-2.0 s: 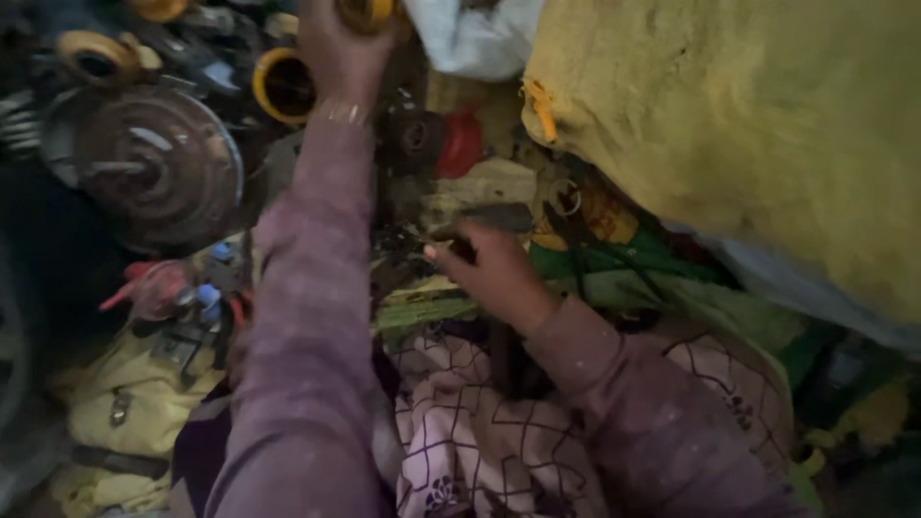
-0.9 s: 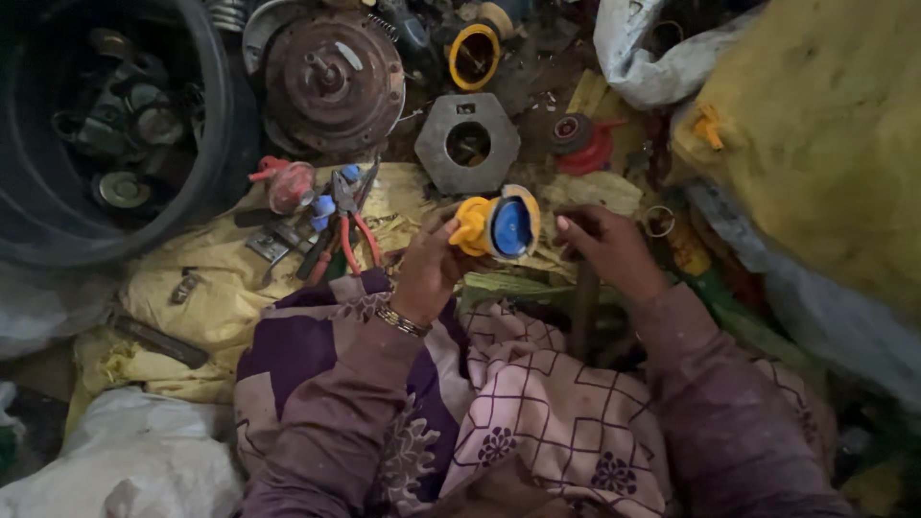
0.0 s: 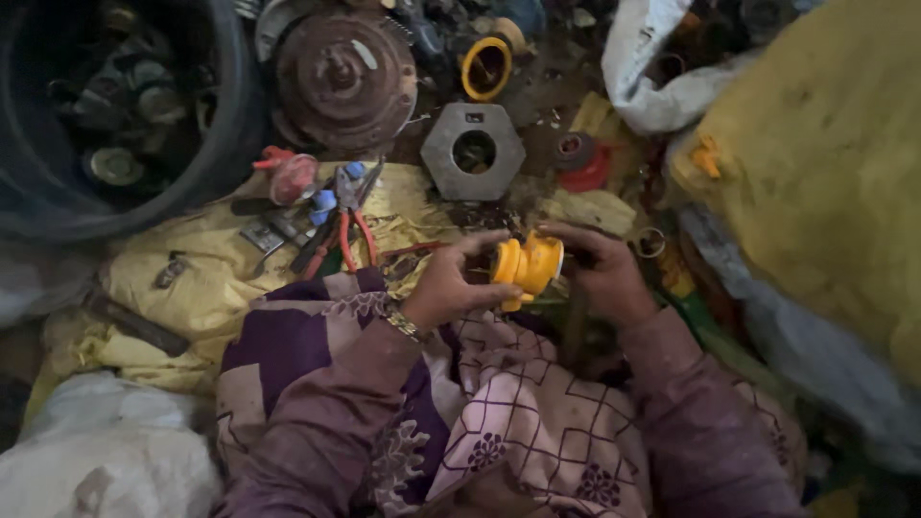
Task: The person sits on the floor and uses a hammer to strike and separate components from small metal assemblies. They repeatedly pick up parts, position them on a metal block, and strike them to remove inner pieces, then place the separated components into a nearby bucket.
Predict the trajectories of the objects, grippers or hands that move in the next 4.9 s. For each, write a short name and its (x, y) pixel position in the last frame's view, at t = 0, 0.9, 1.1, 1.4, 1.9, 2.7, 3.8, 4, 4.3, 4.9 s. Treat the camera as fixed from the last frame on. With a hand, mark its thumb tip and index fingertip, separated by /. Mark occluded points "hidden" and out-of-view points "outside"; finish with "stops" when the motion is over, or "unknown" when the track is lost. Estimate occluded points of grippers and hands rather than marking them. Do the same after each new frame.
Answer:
yellow gas regulator with blue cap: (527, 265) (480, 54) (440, 27) stops
red gas regulator with black collar: (580, 160) (580, 160) (580, 160) (580, 160) (541, 231) (516, 212) (507, 220) (504, 220) (502, 216) (488, 242)
left hand: (513, 293)/(507, 235) (386, 175)/(403, 154) (436, 190)/(445, 185) (484, 223)/(481, 226) (488, 228)/(481, 227) (486, 229)/(492, 194) (499, 266)/(497, 192) (503, 266)/(496, 194) (504, 264)/(493, 193) (515, 280)/(495, 250)
right hand: (559, 267)/(546, 231) (560, 248)/(566, 230) (570, 232)/(588, 206) (552, 192)/(600, 135) (534, 245)/(557, 191) (548, 211)/(552, 175) (534, 209)/(504, 206) (501, 261)/(514, 206) (518, 243)/(523, 203) (484, 221)/(500, 204)

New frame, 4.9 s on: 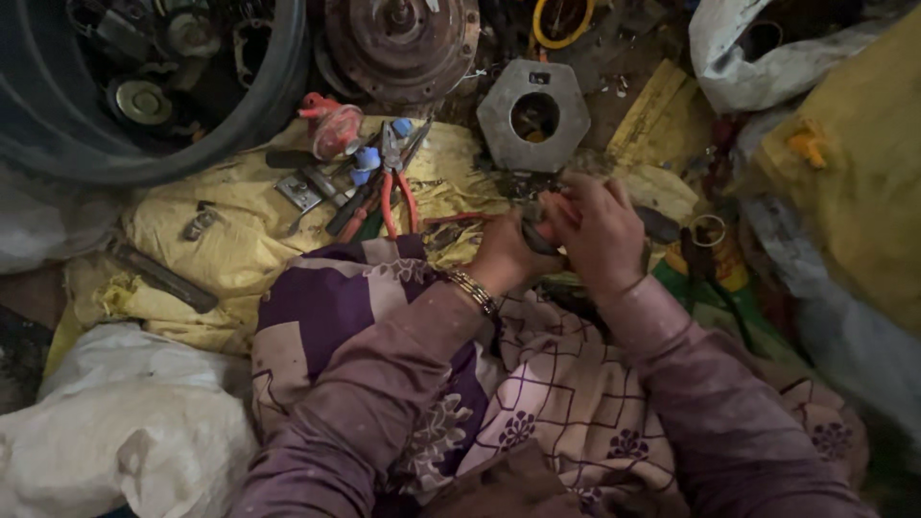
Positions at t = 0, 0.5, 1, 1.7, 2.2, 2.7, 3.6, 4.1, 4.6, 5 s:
red gas regulator with black collar: (550, 222) (475, 137) (456, 114) (509, 157) (528, 151) (533, 155) (537, 153) (535, 162) stops
hammer with wooden handle: (653, 236) (653, 236) (653, 236) (622, 262) (664, 229) (587, 181) (756, 223) (735, 217) (796, 224) (703, 185)
left hand: (565, 263)/(544, 229) (507, 175)/(474, 124) (491, 161)/(463, 126) (518, 184)/(502, 184) (532, 179)/(506, 188) (538, 179)/(510, 181) (543, 183)/(517, 186) (541, 193)/(506, 194) (540, 193)/(503, 178) (537, 190)/(510, 184)
right hand: (546, 199)/(566, 181) (699, 226)/(738, 196) (637, 210)/(655, 191) (597, 273)/(619, 267) (655, 238)/(663, 223) (587, 227)/(612, 208) (665, 236)/(688, 226) (666, 247)/(674, 250) (696, 253)/(692, 252) (658, 226)/(661, 238)

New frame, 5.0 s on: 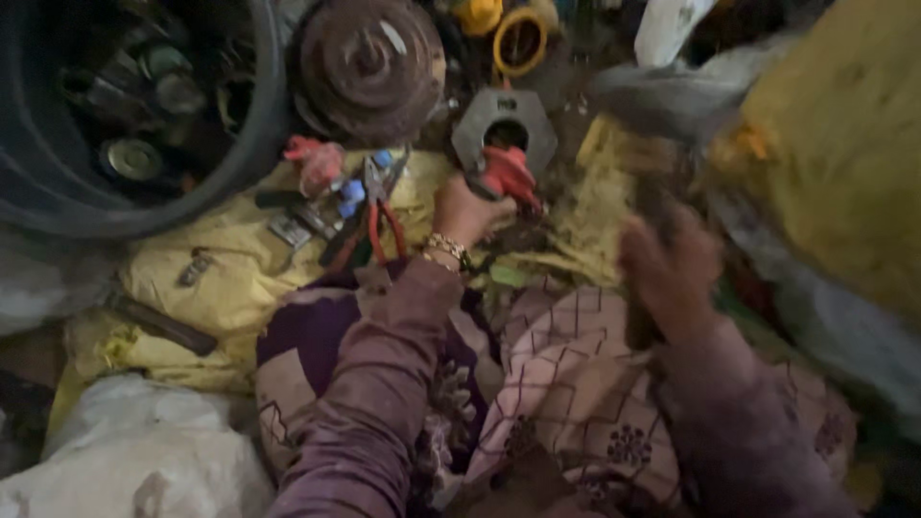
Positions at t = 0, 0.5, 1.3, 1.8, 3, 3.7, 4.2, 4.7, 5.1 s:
red gas regulator with black collar: (507, 176) (508, 179) (507, 178) (509, 177) (504, 177) (507, 181) (510, 184) (505, 222) (505, 222)
hammer with wooden handle: (655, 180) (615, 193) (870, 239) (858, 195) outside outside (901, 192) (657, 181) (637, 236)
left hand: (515, 202)/(490, 200) (517, 199)/(490, 196) (525, 201)/(495, 181) (522, 200)/(487, 182) (521, 199)/(483, 175) (526, 201)/(499, 180) (524, 205)/(493, 186) (499, 220)/(479, 211) (470, 198)/(458, 194)
right hand: (629, 223)/(634, 234) (608, 237)/(618, 246) (722, 239)/(713, 242) (800, 248)/(732, 247) (867, 259)/(808, 238) (833, 266)/(824, 253) outside/(863, 233) (638, 205)/(630, 219) (615, 234)/(617, 249)

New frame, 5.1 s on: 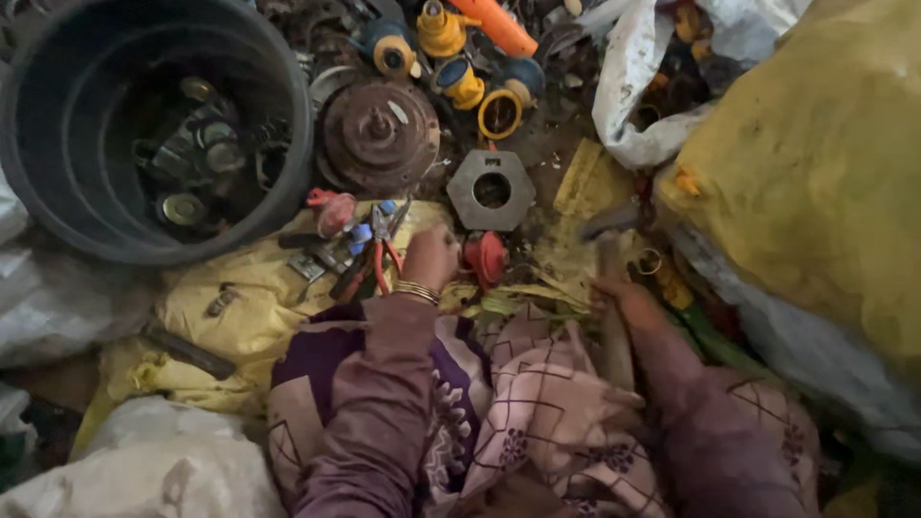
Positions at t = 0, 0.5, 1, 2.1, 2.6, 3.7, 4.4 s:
red gas regulator with black collar: (485, 258) (485, 258) (485, 258) (509, 254) (465, 217) (500, 182) (500, 182)
hammer with wooden handle: (612, 273) (607, 273) (606, 280) (606, 281) (605, 281) (581, 270) (581, 270)
left hand: (464, 244)/(454, 241) (457, 257)/(478, 257) (433, 238)/(423, 194) (496, 268)/(485, 238) (438, 206)/(464, 223) (443, 264)/(463, 268) outside
right hand: (592, 271)/(595, 285) (601, 261)/(598, 274) (594, 264)/(595, 279) (594, 266)/(589, 277) (594, 265)/(588, 277) (603, 272)/(614, 248) (895, 482)/outside

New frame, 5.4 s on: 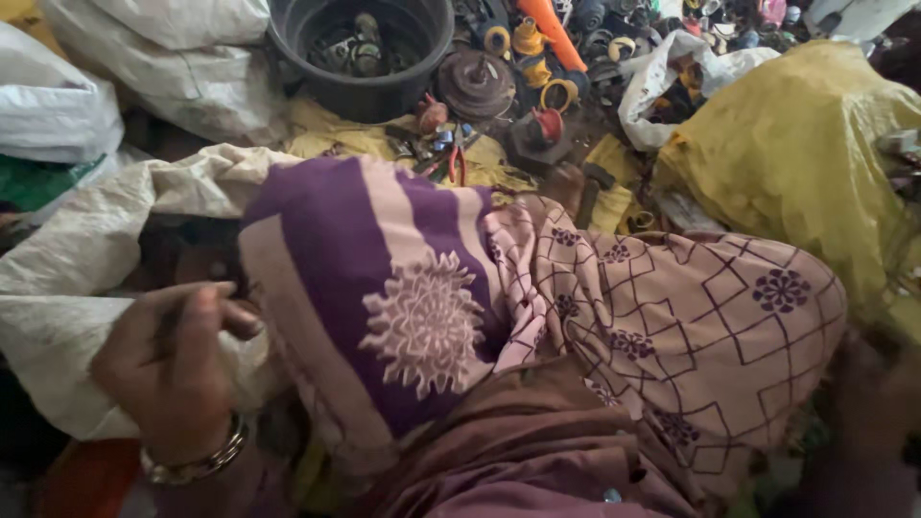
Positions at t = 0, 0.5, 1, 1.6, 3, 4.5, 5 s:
left hand: (201, 285)/(221, 297) (178, 279)/(186, 276) (207, 317)/(227, 344) (305, 194)/(305, 227) (282, 184)/(271, 204) (442, 153)/(424, 125) (509, 296)/(503, 294)
right hand: (854, 345)/(870, 336) (545, 243)/(554, 206) (466, 312)/(454, 283) (522, 242)/(517, 215) (474, 275)/(464, 272) (549, 221)/(541, 242) (562, 207)/(547, 221)

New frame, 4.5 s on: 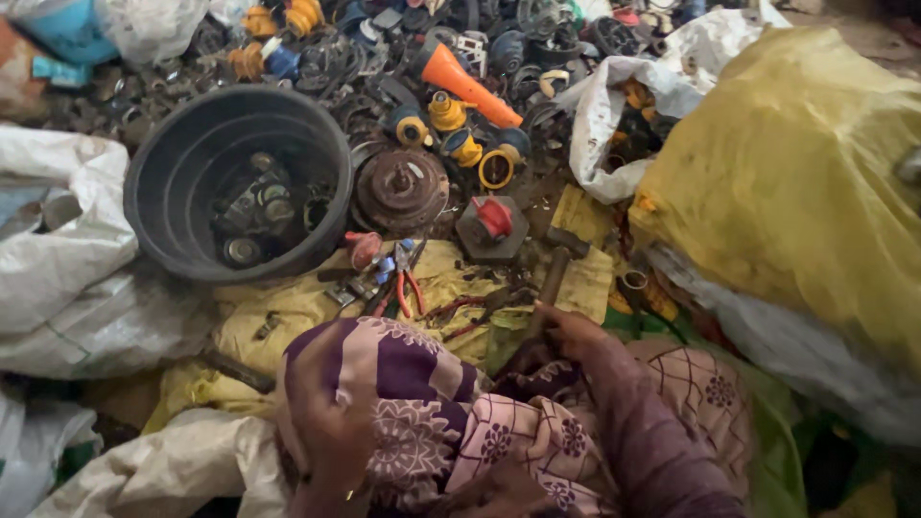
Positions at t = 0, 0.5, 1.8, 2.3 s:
left hand: (368, 360)/(336, 334) (513, 398)/(507, 391) (515, 279)/(501, 279) (525, 305)/(510, 295)
right hand: (532, 302)/(530, 323) (542, 287)/(531, 300) (590, 250)/(592, 245) (597, 236)/(605, 230)

